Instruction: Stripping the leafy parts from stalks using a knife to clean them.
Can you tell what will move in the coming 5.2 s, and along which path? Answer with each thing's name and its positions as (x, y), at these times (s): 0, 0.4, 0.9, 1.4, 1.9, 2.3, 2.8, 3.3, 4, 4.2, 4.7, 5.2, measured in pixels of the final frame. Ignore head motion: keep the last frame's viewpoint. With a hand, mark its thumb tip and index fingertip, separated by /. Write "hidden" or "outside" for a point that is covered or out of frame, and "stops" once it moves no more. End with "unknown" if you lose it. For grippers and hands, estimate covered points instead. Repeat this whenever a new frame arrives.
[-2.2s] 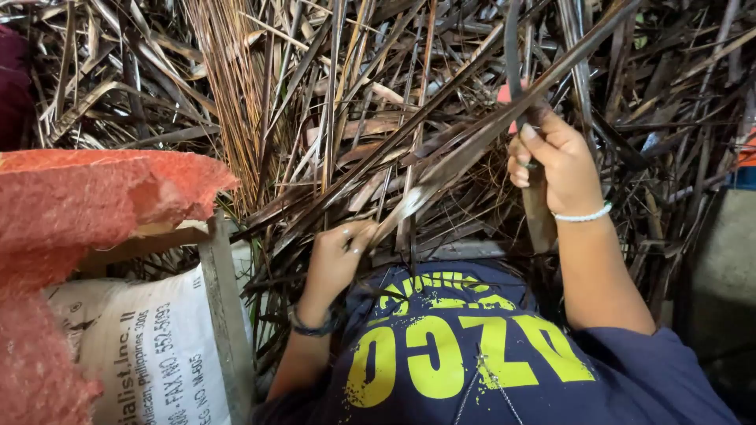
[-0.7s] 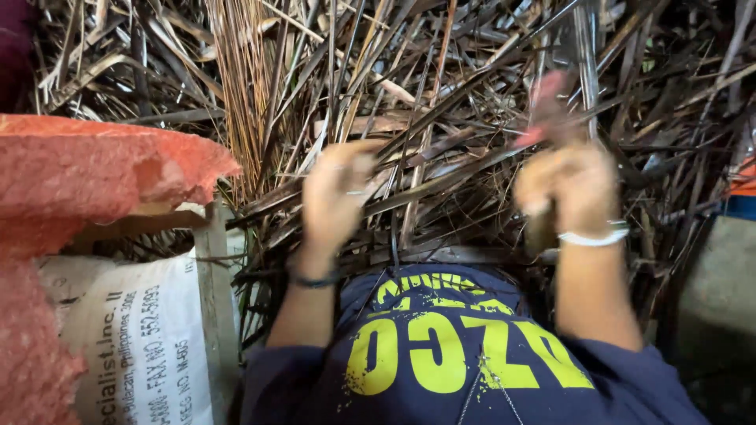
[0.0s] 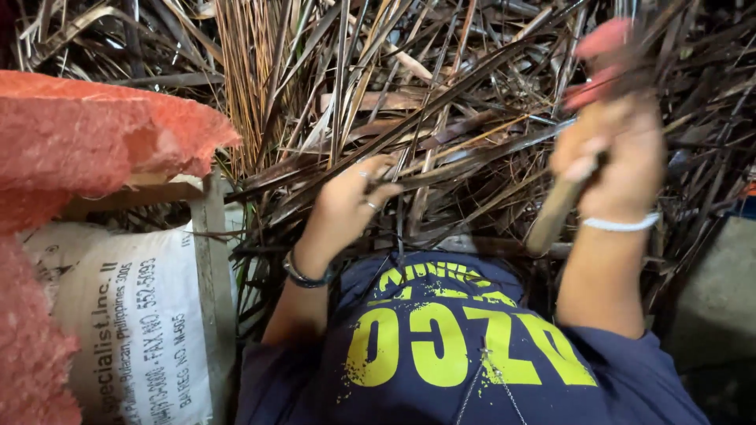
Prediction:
curved knife with wooden handle: (602, 124) (434, 174) (439, 169) (466, 162) (529, 137) (442, 178) (457, 177) (501, 148) (458, 180) (458, 179) (445, 196) (455, 181)
dried palm leaf stalk: (532, 132) (524, 94) (573, 125) (576, 112) (551, 97) (566, 121) (565, 123) (555, 105) (555, 121) (549, 130) stops
left hand: (402, 188)/(397, 161) (427, 181)/(430, 181) (409, 178)/(427, 164) (405, 182)/(420, 167) (414, 188)/(424, 163) (434, 196)/(433, 169) (429, 194)/(433, 171) (415, 195)/(422, 183) (422, 220)/(417, 197) (404, 206)/(412, 207) (402, 208)/(408, 209) (393, 215)/(396, 204)
right hand: (629, 91)/(614, 120) (449, 197)/(433, 164) (453, 194)/(438, 166) (474, 191)/(462, 148) (524, 142)/(508, 130) (457, 199)/(445, 160) (462, 184)/(440, 144) (505, 164)/(490, 147) (462, 205)/(440, 146) (470, 201)/(452, 154) (461, 216)/(434, 177) (482, 184)/(472, 163)

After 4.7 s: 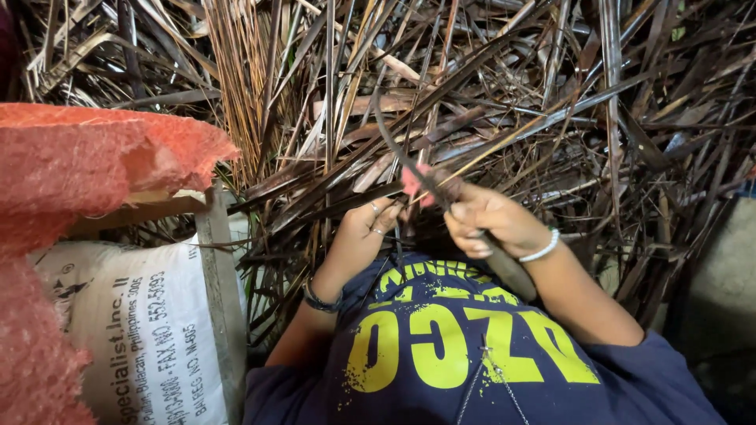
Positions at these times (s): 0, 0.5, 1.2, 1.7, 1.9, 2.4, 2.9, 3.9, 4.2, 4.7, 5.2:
curved knife with wooden handle: (437, 196) (446, 181) (483, 165) (522, 138) (468, 175) (523, 136) (533, 121) (547, 125) (568, 123) (496, 157) (474, 177)
dried palm leaf stalk: (537, 124) (534, 121) (522, 118) (507, 133) (506, 133) (502, 131) (504, 133) (514, 132) (517, 140) (518, 148) (507, 151)
left hand: (397, 210)/(403, 212) (389, 218)/(392, 207) (393, 224)/(401, 213) (373, 238)/(385, 238) (379, 231)/(391, 234) (367, 236)/(378, 236) (352, 241)/(363, 237) (370, 236)/(374, 217) (366, 232)/(376, 228) (384, 238)/(395, 234) (376, 238)/(384, 231)
right hand: (454, 215)/(425, 178) (473, 182)/(461, 162) (483, 165)/(465, 153) (522, 152)/(506, 133) (472, 200)/(451, 175) (523, 145)/(500, 117) (537, 135)/(527, 108) (543, 145)/(534, 109) (573, 133)/(568, 99) (500, 170)/(479, 159) (484, 196)/(464, 170)

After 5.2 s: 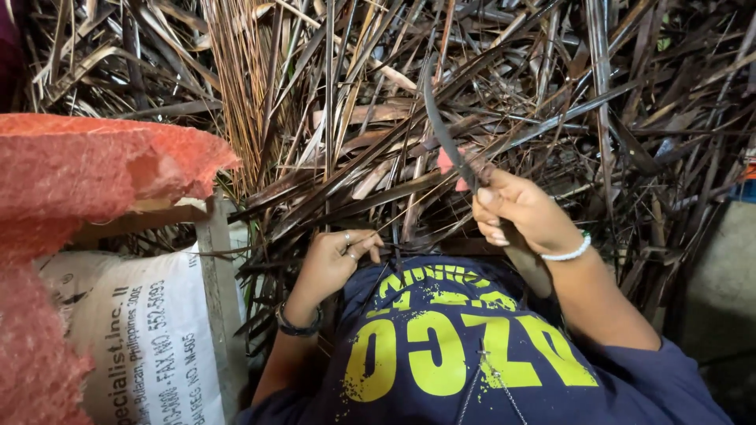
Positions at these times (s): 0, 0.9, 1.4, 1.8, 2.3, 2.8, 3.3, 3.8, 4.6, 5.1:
curved knife with wooden handle: (470, 179) (496, 156) (577, 121) (705, 90) (712, 148) (477, 136) (524, 130) (483, 166) (604, 121) (484, 185)
dried palm leaf stalk: (502, 153) (530, 144) (547, 139) (563, 117) (520, 119) (509, 139) (501, 138) (492, 140) (495, 137) (493, 143)
left hand: (374, 241)/(382, 234) (421, 204)/(433, 206) (413, 216)/(420, 221) (386, 205)/(395, 202) (353, 161)/(361, 157) (411, 179)/(414, 169) (373, 207)/(379, 199) (385, 201)/(392, 196) (378, 214)/(391, 217) (382, 216)/(399, 206)
right hand: (481, 198)/(460, 172) (502, 173)/(484, 157) (577, 130)/(560, 124) (699, 82)/(728, 41) (715, 102)/(702, 91) (487, 154)/(470, 124) (513, 147)/(500, 110) (478, 181)/(455, 171) (607, 128)/(610, 149) (489, 192)/(460, 180)

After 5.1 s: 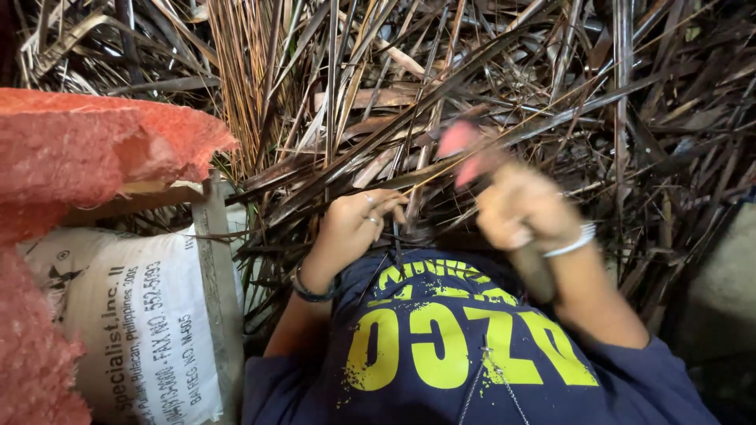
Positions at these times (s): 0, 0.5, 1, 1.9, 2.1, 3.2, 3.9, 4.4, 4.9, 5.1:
curved knife with wooden handle: (496, 177) (551, 137) (460, 186) (489, 177) (517, 160) outside (470, 197) (547, 160) (535, 169) (518, 174)
dried palm leaf stalk: (508, 132) (505, 123) (493, 148) (496, 148) (499, 146) (488, 145) (431, 156) (504, 153) (500, 177) (494, 185)
left hand: (387, 206)/(405, 196) (371, 202)/(385, 210) (380, 205)/(390, 202) (366, 205)/(371, 200) (360, 208)/(365, 203) (203, 212)/(210, 204) (402, 131)/(404, 131) (458, 221)/(470, 207) (458, 206)/(473, 197) (456, 207)/(471, 196)
right hand: (502, 185)/(471, 171) (551, 154)/(542, 92) (476, 200)/(446, 171) (493, 186)/(470, 143) (521, 174)/(496, 128) outside (497, 233)/(458, 183) (557, 170)/(551, 136) (543, 190)/(522, 150) (529, 197)/(509, 160)

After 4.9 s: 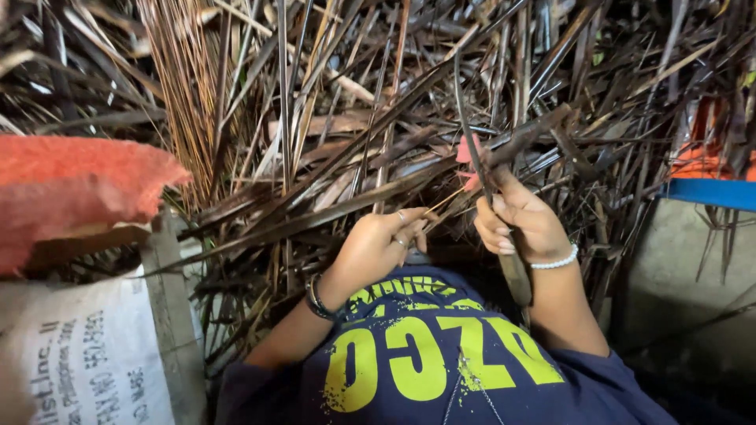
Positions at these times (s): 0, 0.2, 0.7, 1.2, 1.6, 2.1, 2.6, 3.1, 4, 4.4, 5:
curved knife with wooden handle: (486, 187) (471, 192) (523, 144) (431, 193) (483, 178) (501, 165) (520, 149) (466, 195) (422, 219) (570, 143) (465, 177)
dried palm leaf stalk: (455, 196) (450, 203) (440, 202) (413, 225) (412, 204) (408, 208) (413, 215) (411, 219) (411, 216) (378, 204) outside
left hand: (420, 225)/(433, 216) (417, 226)/(430, 215) (408, 231)/(420, 240) (396, 243)/(399, 255) (388, 236)/(398, 246) (384, 246)/(394, 255) (388, 246)/(399, 252) (394, 242)/(398, 234) (395, 239)/(394, 229) (367, 236)/(369, 229) outside
right hand: (495, 205)/(472, 170) (483, 212)/(461, 180) (527, 157)/(520, 170) (455, 219)/(444, 211) (484, 204)/(473, 199) (496, 188)/(480, 136) (509, 159)/(497, 111) (461, 207)/(439, 167) (436, 232)/(409, 214) (544, 163)/(553, 186) (465, 169)/(467, 172)

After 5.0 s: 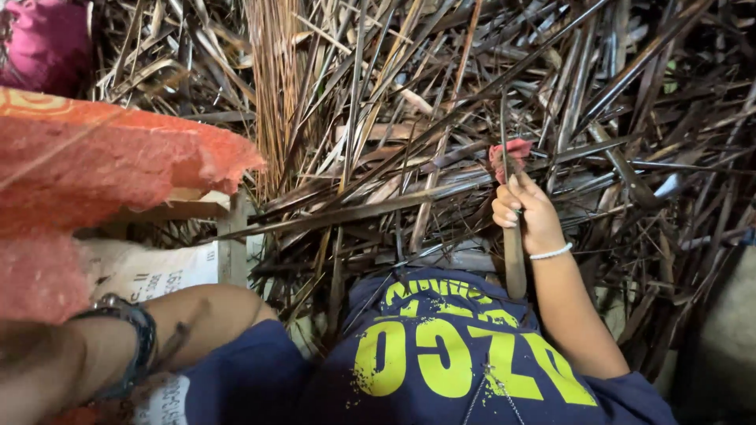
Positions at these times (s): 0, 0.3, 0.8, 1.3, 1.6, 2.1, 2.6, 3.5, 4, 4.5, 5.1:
curved knife with wooden handle: (508, 189) (503, 190) (503, 188) (494, 192) (492, 211) (478, 208) (461, 207) (445, 225) (552, 192) (553, 197) (456, 183)
dried palm leaf stalk: (65, 144) (191, 95) (268, 64) hidden hidden hidden hidden hidden hidden hidden hidden
dried palm leaf stalk: hidden hidden hidden hidden (569, 67) (560, 67) (514, 51) (515, 54) (414, 43) (394, 72) (504, 104)
left hand: (34, 228)/outside (196, 62)/(190, 52) (276, 110)/(275, 104) (494, 123)/(506, 108) (554, 149)/(569, 140) (556, 150)/(554, 142) (512, 120)/(509, 116) (516, 62)/(517, 69) (400, 85)/(411, 82) (398, 147)/(382, 103) (450, 201)/(441, 168)
right hand: (509, 181)/(510, 183) (503, 180)/(507, 185) (505, 177)/(505, 179) (497, 179)/(493, 175) (487, 189)/(483, 183) (470, 218)/(475, 178) (453, 227)/(458, 192) (438, 260)/(437, 237) (550, 199)/(555, 159) (554, 223)/(530, 243) (470, 207)/(462, 177)

